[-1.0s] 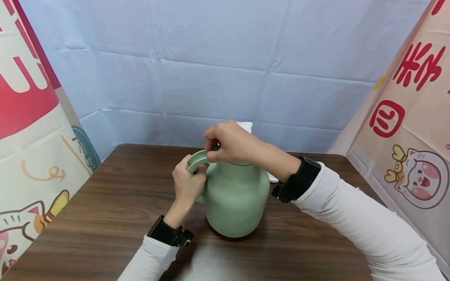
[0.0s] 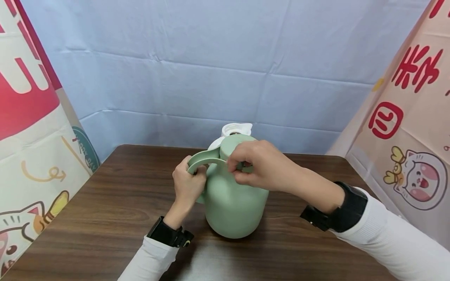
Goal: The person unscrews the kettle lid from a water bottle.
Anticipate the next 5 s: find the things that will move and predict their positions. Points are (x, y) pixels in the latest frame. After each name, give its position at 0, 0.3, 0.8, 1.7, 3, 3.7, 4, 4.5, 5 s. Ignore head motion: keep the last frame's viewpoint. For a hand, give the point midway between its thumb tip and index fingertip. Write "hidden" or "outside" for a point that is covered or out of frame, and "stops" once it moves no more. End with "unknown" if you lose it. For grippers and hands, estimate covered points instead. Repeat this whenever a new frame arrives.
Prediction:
green and white kettle lid: (238, 149) (239, 150) (240, 150) (239, 151) (236, 148) (239, 146) (248, 142) (267, 138) (286, 141)
right hand: (241, 173) (253, 174) (259, 178) (238, 160) (230, 150) (232, 140) (242, 136) (261, 130) (280, 133)

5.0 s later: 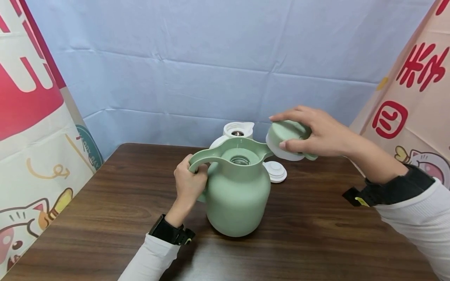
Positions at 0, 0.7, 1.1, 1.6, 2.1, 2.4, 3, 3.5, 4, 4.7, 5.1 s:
green and white kettle lid: (288, 140) (300, 153) (301, 163) (298, 175) (292, 188) (289, 193) (293, 201) (288, 201) (291, 197) (288, 213) (286, 219)
right hand: (281, 133) (295, 148) (295, 159) (293, 174) (288, 186) (286, 187) (289, 196) (286, 189) (296, 191) (297, 215) (292, 217)

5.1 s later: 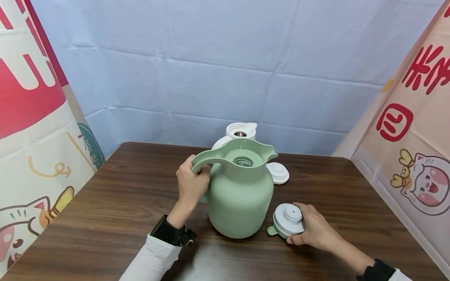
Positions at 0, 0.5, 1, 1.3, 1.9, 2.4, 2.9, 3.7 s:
green thermos kettle: (240, 190) (240, 190) (248, 189) (256, 188) (273, 187) (291, 185) (304, 182) (316, 173)
green and white kettle lid: (289, 221) (289, 221) (302, 219) (315, 216) (331, 213) (339, 210) (350, 208) (355, 209)
left hand: (205, 170) (205, 170) (214, 172) (226, 172) (247, 175) (268, 179) (289, 182) (310, 174)
right hand: (295, 220) (296, 221) (309, 221) (323, 218) (340, 214) (348, 212) (361, 212) (366, 211)

